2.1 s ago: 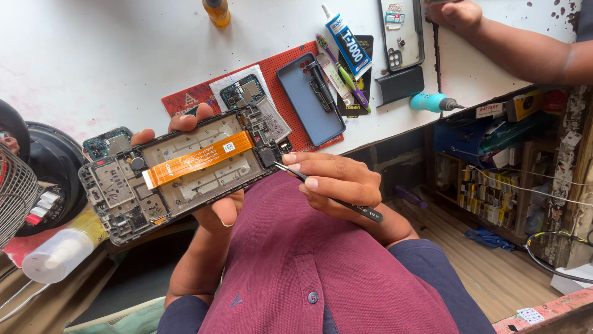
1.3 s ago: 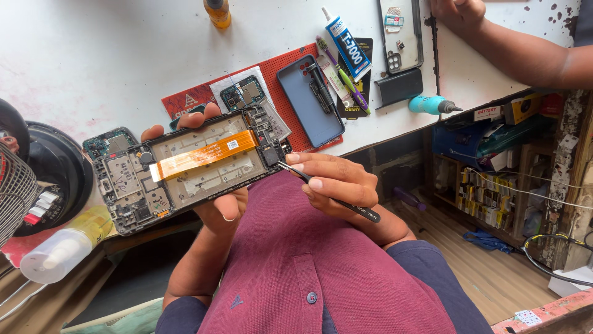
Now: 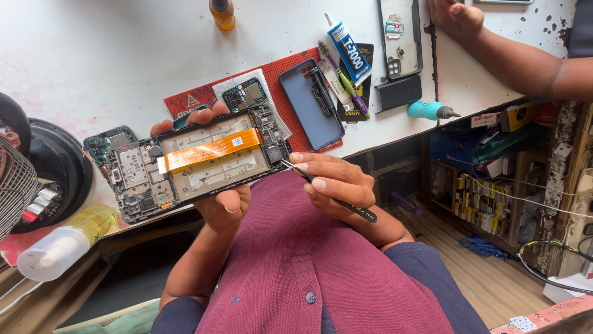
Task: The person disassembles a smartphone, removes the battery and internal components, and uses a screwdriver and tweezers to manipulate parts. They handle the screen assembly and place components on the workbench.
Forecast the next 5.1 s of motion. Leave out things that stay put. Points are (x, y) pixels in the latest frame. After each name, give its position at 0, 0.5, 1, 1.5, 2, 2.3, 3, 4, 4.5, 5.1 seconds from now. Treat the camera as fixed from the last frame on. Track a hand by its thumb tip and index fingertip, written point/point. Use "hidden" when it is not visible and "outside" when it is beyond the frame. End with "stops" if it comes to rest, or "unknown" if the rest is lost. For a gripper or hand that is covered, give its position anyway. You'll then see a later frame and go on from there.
bare phone chassis with orange ribbon: (196, 163) (197, 161) (197, 162) (198, 162) (201, 177) (202, 179) (204, 178) (214, 153) (217, 155) (255, 193)
black tweezers: (330, 191) (329, 189) (328, 187) (337, 187) (323, 145) (315, 140) (312, 148) (308, 141) (314, 150) (326, 139)
small black speaker module: (274, 154) (275, 152) (274, 150) (274, 149) (276, 154) (281, 155) (282, 161) (282, 151) (285, 150) (295, 144)
left hand: (230, 209)/(171, 128) (230, 204)/(172, 126) (232, 203)/(171, 126) (239, 201)/(172, 125) (260, 205)/(180, 130) (263, 210)/(189, 133) (262, 212)/(200, 132) (268, 186)/(206, 113) (276, 186)/(210, 115) (299, 203)/(247, 174)
right hand: (302, 184)/(322, 183) (302, 183)/(322, 183) (304, 179)/(323, 178) (316, 189)/(330, 178) (292, 168)/(305, 152) (288, 163)/(297, 149) (292, 171)/(292, 159) (289, 155)/(294, 145) (293, 154)/(298, 149) (296, 157)/(311, 135)

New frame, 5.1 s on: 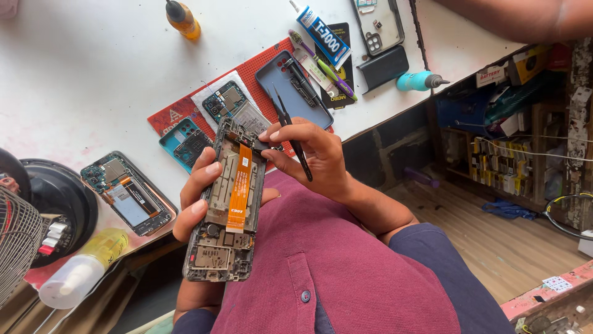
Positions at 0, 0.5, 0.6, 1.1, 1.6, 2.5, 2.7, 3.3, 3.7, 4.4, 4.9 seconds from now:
bare phone chassis with orange ribbon: (228, 201) (221, 204) (219, 203) (163, 170) (264, 110) (267, 100) stops
black tweezers: (293, 135) (298, 134) (300, 130) (327, 116) (374, 110) (357, 114) (351, 116) (295, 170) (295, 187) (312, 130) (310, 129)
small black speaker module: (262, 146) (263, 148) (266, 146) (298, 133) (347, 122) (331, 126) (325, 127) (274, 170) (277, 196) (289, 141) (288, 140)
left hand: (280, 203)/(214, 184) (270, 215)/(245, 163) (269, 193)/(236, 153) (206, 191)/(134, 130) (267, 120)/(258, 94) (269, 116)/(246, 91) (278, 119)/(253, 96) (264, 171)/(271, 166) (274, 198)/(271, 196) (242, 158)/(230, 149) (231, 160)/(220, 156)
right hand: (267, 158)/(275, 135) (275, 156)/(286, 134) (279, 152)/(290, 129) (307, 130)/(319, 110) (359, 120)/(374, 106) (341, 124)/(356, 108) (337, 127)/(351, 110) (276, 175)/(281, 166) (286, 201)/(280, 191) (294, 149)/(300, 128) (290, 148)/(296, 126)

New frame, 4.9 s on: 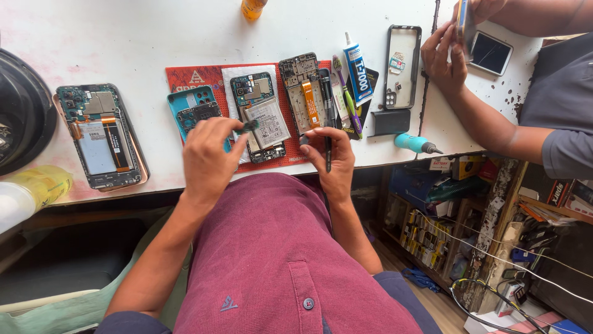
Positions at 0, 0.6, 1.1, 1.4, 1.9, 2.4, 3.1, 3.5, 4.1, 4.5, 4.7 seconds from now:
black tweezers: (328, 138) (333, 134) (332, 134) (327, 136) (286, 133) (285, 125) (306, 134) (295, 138) (307, 141) (329, 145) (328, 145)
small black speaker module: (304, 140) (309, 135) (309, 134) (303, 137) (274, 135) (274, 131) (291, 131) (280, 134) (292, 136) (313, 139) (313, 139)
small green circuit board: (248, 126) (249, 141) (204, 139) (203, 140) (201, 141) (201, 141) (201, 141) hidden hidden hidden hidden
white phone battery: (267, 123) (267, 123) (267, 123) (267, 123) (267, 123) (257, 118) (270, 124) (262, 124) (274, 116) (304, 117) (305, 118)
left hand: (246, 136)/(239, 128) (244, 151)/(238, 142) (203, 147)/(196, 138) (220, 144)/(211, 136) (260, 151)/(242, 127) (244, 136)/(238, 123) (243, 135)/(235, 127) (240, 123)/(234, 126) (240, 127)/(230, 113) (248, 127)/(226, 116) (236, 125)/(223, 115)
right hand: (303, 148)/(317, 131) (308, 143)/(323, 126) (308, 141)/(322, 126) (303, 143)/(316, 127) (265, 143)/(271, 121) (266, 139)/(272, 118) (280, 138)/(289, 117) (273, 143)/(281, 123) (284, 145)/(294, 124) (306, 147)/(318, 128) (306, 149)/(317, 131)

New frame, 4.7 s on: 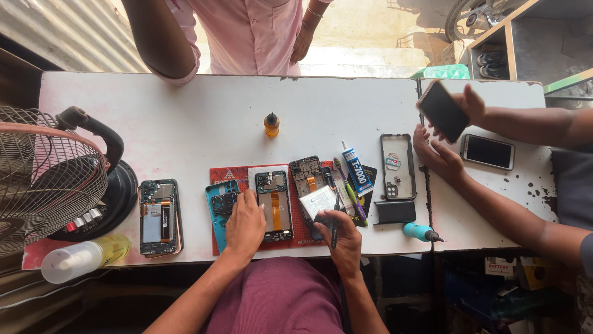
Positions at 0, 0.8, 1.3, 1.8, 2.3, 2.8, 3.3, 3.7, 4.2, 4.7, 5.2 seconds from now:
black tweezers: (335, 225) (328, 232) (304, 219) (305, 220) (326, 212) (307, 213) (362, 204) (364, 211) (364, 219) (316, 222) (314, 219)
small black speaker module: (322, 219) (315, 230) (292, 222) (292, 219) (306, 212) (287, 211) (343, 206) (347, 208) (344, 215) (294, 218) (289, 220)
white phone battery: (318, 202) (311, 211) (290, 206) (288, 200) (285, 205) stops
opened phone with green motherboard: (273, 206) (267, 209) (238, 204) (251, 177) (258, 163) (265, 162) (262, 169) (265, 191) (263, 189) (270, 164) (271, 168)
left hand: (263, 206)/(254, 198) (258, 202)/(253, 187) (218, 205)/(223, 189) (227, 176)/(243, 159) (252, 205)/(247, 149) (275, 217)/(256, 155) (269, 222)/(253, 159) (262, 265)/(256, 185) (264, 263)/(254, 181) (281, 219)/(259, 158) (278, 218)/(267, 159)
right hand: (317, 227)/(325, 212) (309, 239)/(315, 221) (291, 233)/(293, 216) (290, 228)/(293, 211) (304, 223)/(315, 206) (287, 216)/(291, 208) (350, 210)/(354, 203) (354, 213)/(357, 209) (353, 218)/(355, 215) (294, 223)/(291, 221) (294, 226)/(295, 216)

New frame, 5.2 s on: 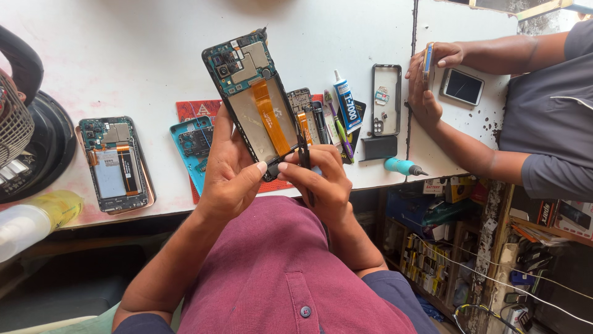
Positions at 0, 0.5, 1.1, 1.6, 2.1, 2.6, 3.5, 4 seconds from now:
black tweezers: (305, 167) (307, 166) (304, 165) (317, 135) (333, 128) (272, 128) (265, 137) (265, 137)
small black speaker module: (274, 169) (275, 168) (272, 170) (276, 167) (277, 170) (204, 166) (170, 173) hidden
opened phone with green motherboard: (253, 105) (258, 107) (259, 109) (260, 103) (262, 104) (165, 113) (127, 123) (187, 133)
left hand: (262, 169)/(241, 91) (265, 167)/(242, 89) (264, 167)/(245, 90) (267, 169)/(242, 87) (266, 173)/(235, 91) (194, 169)/(141, 96) (160, 173)/(103, 114) (202, 173)/(173, 124)
right hand: (279, 176)/(282, 165) (282, 172)/(280, 169) (283, 174)/(278, 168) (278, 173)/(300, 138) (311, 153)/(324, 128) (265, 153)/(261, 139) (215, 170)/(205, 159) (273, 156)/(271, 143)

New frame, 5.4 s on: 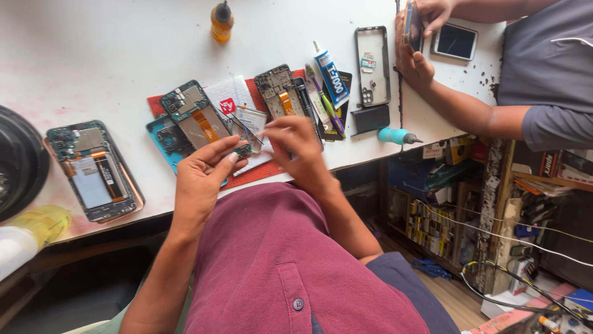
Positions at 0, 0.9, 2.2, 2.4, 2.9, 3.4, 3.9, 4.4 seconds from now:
small green circuit board: (242, 150) (238, 145) (230, 145) (231, 147) (232, 147) (233, 151) (231, 145) (212, 145)
green and purple toothbrush: (326, 102) (298, 137) (285, 136) (287, 136) (291, 135) (283, 147) (282, 144) (336, 113)
left hand: (235, 155)/(237, 136) (231, 150)/(232, 125) (223, 148)/(227, 125) (224, 151)/(229, 129) (223, 149)/(230, 130) (222, 150)/(230, 135) (222, 147)/(230, 133) (201, 148)/(207, 133)
right hand: (267, 150)/(265, 133) (319, 140)/(304, 135) (306, 138)/(296, 134) (301, 137)/(292, 133) (303, 139)/(293, 136) (300, 140)/(290, 136) (302, 144)/(291, 139) (346, 129)/(345, 116)

